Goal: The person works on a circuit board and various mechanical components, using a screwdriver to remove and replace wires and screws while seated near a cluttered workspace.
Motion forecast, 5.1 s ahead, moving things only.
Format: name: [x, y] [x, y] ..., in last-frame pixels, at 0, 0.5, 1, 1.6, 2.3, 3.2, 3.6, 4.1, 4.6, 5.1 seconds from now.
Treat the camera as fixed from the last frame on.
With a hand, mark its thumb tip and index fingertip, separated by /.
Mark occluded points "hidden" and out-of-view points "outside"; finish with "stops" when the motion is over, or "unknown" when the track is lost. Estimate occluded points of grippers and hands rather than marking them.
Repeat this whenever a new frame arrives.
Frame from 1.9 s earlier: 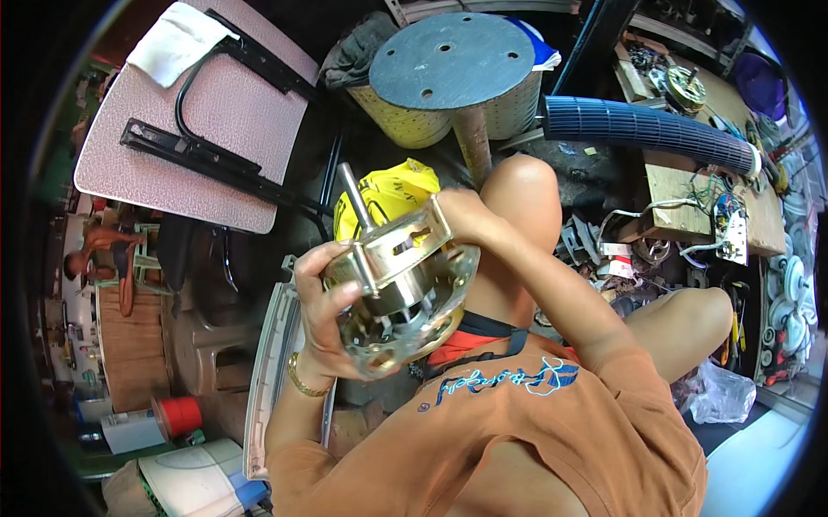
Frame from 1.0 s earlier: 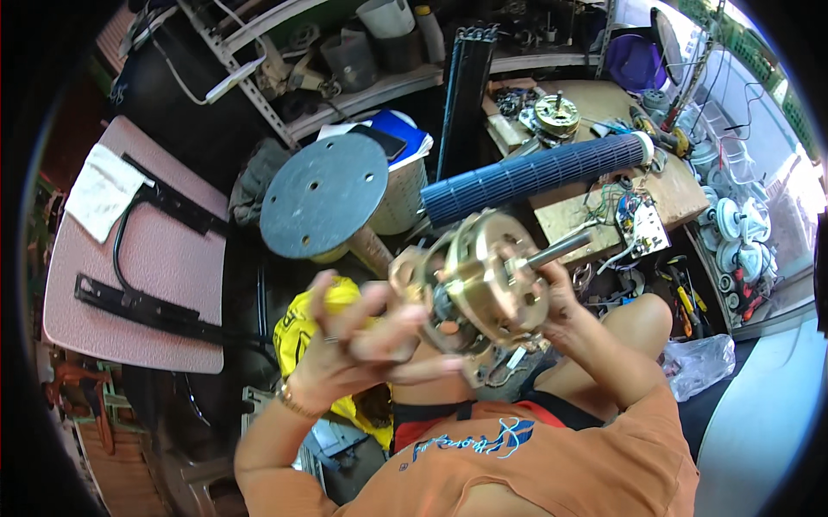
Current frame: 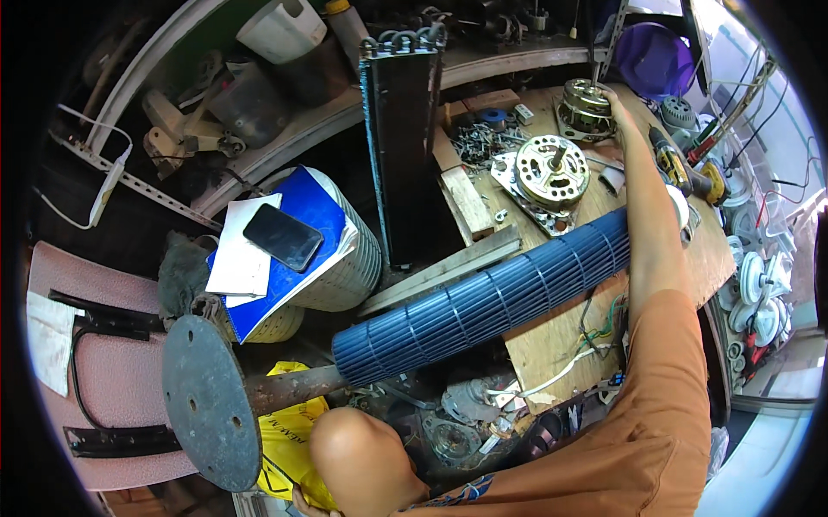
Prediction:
yellow woven sack: [290, 446] [286, 454] [285, 472] [278, 489] [287, 477] [291, 460] outside outside [264, 514] outside
left hand: [346, 509]/[295, 489] [320, 501]/[285, 485] outside/[298, 511] [273, 499]/[270, 497] [267, 504]/[247, 501] [273, 505]/[277, 490] outside outside [224, 503]/[189, 486] [163, 501]/[163, 507]
right hand: [603, 88]/[594, 99] [533, 178]/[540, 131] [539, 165]/[560, 134] outside [360, 510]/[364, 506] [349, 512]/[349, 503] outside outside outside outside

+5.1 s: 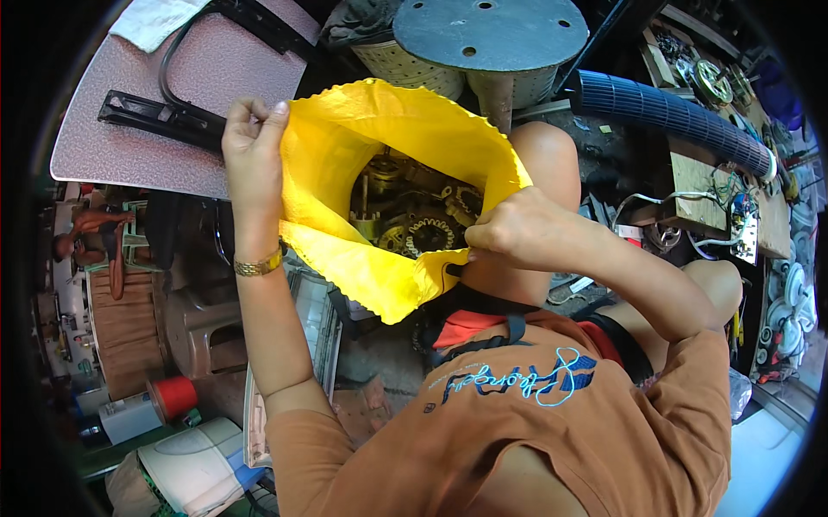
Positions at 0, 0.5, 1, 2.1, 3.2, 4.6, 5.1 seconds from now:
yellow woven sack: [395, 194] [396, 191] [350, 215] [354, 215] [393, 220] [385, 196] [404, 227]
steel motor with rusty flange: hidden hidden hidden hidden hidden [432, 175] [506, 222]
left hand: [283, 101]/[268, 114] [298, 148]/[291, 147] [280, 153]/[270, 141] [287, 130]/[273, 122] [335, 260]/[334, 248] [398, 251]/[369, 235] [429, 310]/[481, 216]
right hand: [480, 261]/[491, 247] [398, 252]/[427, 236] [322, 178]/[317, 182] [322, 150]/[311, 153] [380, 204]/[384, 185] [498, 166]/[466, 152] [576, 326]/[570, 277]

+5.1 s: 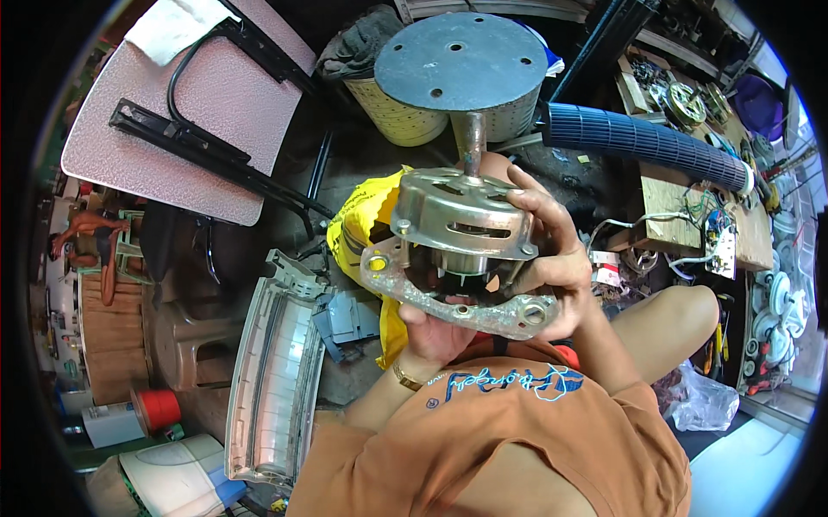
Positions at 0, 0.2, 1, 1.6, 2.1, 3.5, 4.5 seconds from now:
steel motor with rusty flange: [462, 246] [472, 256] [507, 261] [522, 259] [528, 248] [580, 263] [715, 107]
left hand: [392, 320]/[445, 241] [410, 320]/[451, 247] [467, 312]/[496, 253] [448, 286]/[494, 227] [464, 224]/[506, 214] [545, 209]/[585, 224] [332, 333]/[290, 322]
right hand: [526, 337]/[521, 293] [596, 344]/[566, 250] [570, 275]/[524, 166] [578, 323]/[545, 192] [593, 245]/[594, 222] [613, 290]/[609, 198] [721, 102]/[722, 115]

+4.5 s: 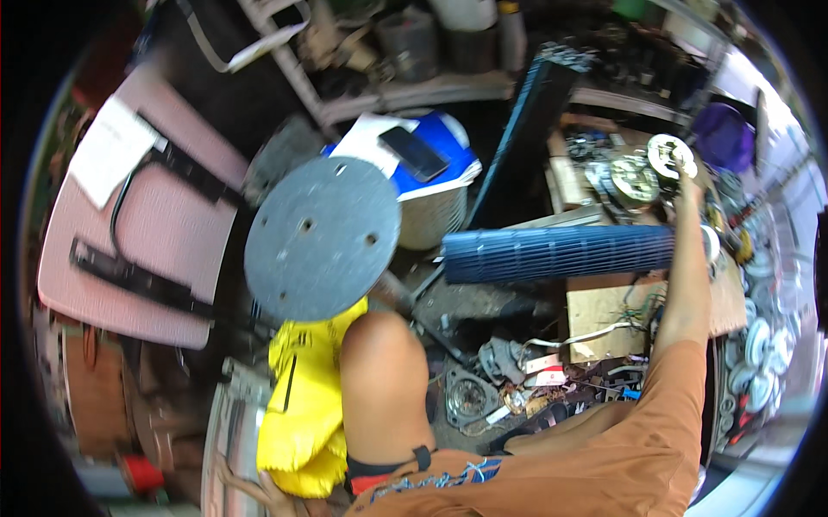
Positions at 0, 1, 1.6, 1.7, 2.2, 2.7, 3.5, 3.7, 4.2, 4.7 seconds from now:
yellow woven sack: [308, 394] [331, 385] [274, 364] [249, 327] [249, 336] stops
steel motor with rusty flange: [671, 159] [669, 189] stops
laminated motor stator: hidden hidden hidden [325, 443] [325, 443] [325, 443] [327, 432] [219, 472] [235, 319] [246, 323]
left hand: [259, 466]/[227, 455] [331, 459]/[349, 449] [230, 403]/[242, 395] [200, 367]/[218, 354] [180, 389]/[186, 369] [279, 405]/[286, 393] [326, 430]/[321, 415] [215, 479]/[209, 455] [216, 290]/[224, 291] [285, 368]/[291, 354]
right hand: [677, 157]/[680, 169] [330, 478]/[322, 469] [296, 422]/[288, 418] [254, 397]/[249, 388] [276, 401]/[295, 379] [296, 408]/[300, 385] [512, 370]/[506, 367] [497, 362]/[490, 360] [486, 377]/[485, 374] [489, 399]/[505, 384]

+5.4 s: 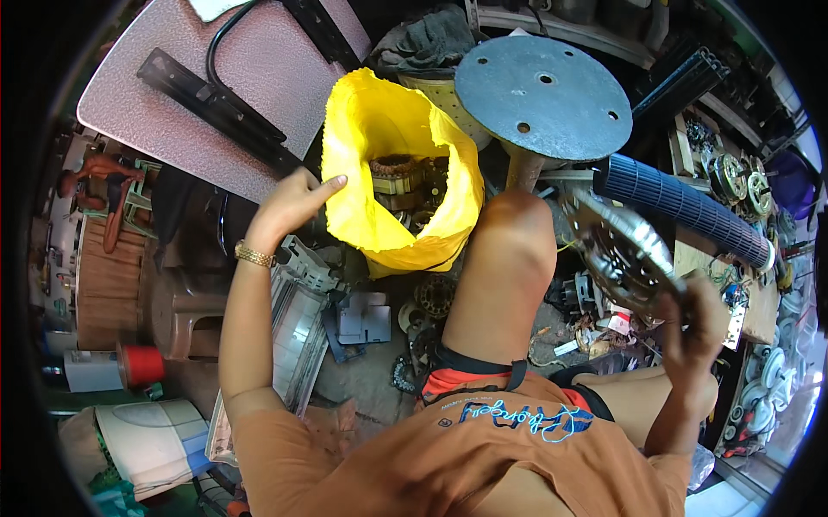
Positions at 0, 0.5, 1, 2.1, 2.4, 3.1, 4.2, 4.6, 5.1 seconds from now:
yellow woven sack: [401, 174] [384, 206] [409, 183] [409, 193] [411, 194] [389, 209] [375, 233] [415, 216] [416, 189]
triangular motor end cover: [624, 252] [336, 132] [418, 216] stops
grey motor with round plate: hidden hidden hidden [578, 286] [590, 291] [433, 119] [470, 186] stops
left hand: [341, 182]/[317, 195] [287, 161]/[304, 174] [300, 212]/[320, 221] [310, 217]/[325, 204] [323, 230]/[337, 216] [313, 212]/[336, 194] [386, 300]/[372, 283] [413, 333]/[406, 324] [423, 314]/[418, 299]
right hand: [665, 296]/[676, 298] [332, 115]/[349, 106] [494, 292]/[507, 277] [579, 302]/[600, 277] [600, 306]/[621, 284] [486, 116]/[466, 20] [466, 220]/[455, 206] [477, 223]/[475, 211] [491, 239]/[485, 226]

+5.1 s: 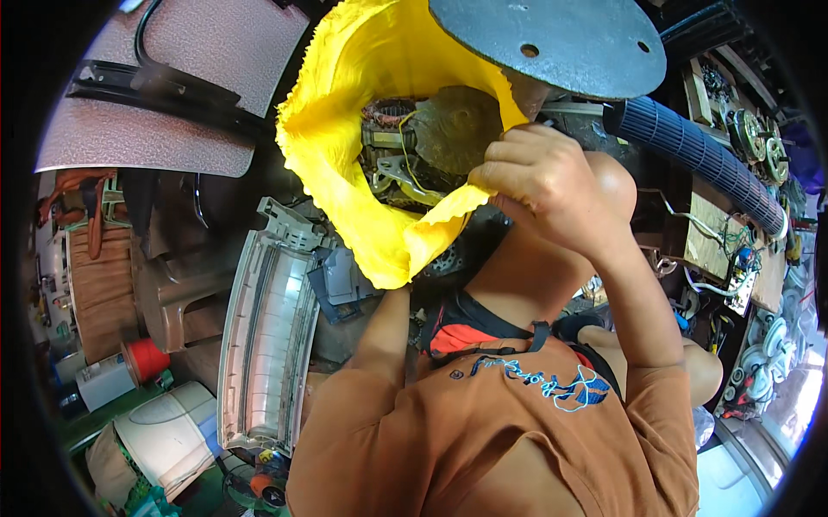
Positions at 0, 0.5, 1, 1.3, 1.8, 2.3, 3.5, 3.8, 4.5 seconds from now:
yellow woven sack: [388, 142] [393, 124] [398, 189] [396, 166] [373, 163] [375, 130] [407, 127] [411, 141] [359, 132]
triangular motor end cover: [442, 258] [247, 280] [379, 84] [407, 125] [398, 140] [398, 140] [398, 140] [398, 140] hidden
laminated motor stator: [407, 330] [407, 330] [407, 330] [407, 330] [407, 330] [406, 329] [172, 63] [388, 111] [346, 156]
left hand: [416, 264]/[410, 248] [222, 267]/[189, 247] [368, 51]/[399, 10] [393, 114]/[413, 89] [221, 173]/[234, 161] [399, 326]/[384, 317] unknown
right hand: [496, 197]/[488, 182] [489, 208]/[486, 199] [502, 202]/[491, 188] [495, 201]/[501, 196] [471, 186]/[457, 172] [469, 223]/[444, 211] [464, 243]/[453, 239] [478, 247]/[463, 235] [385, 228]/[443, 235]

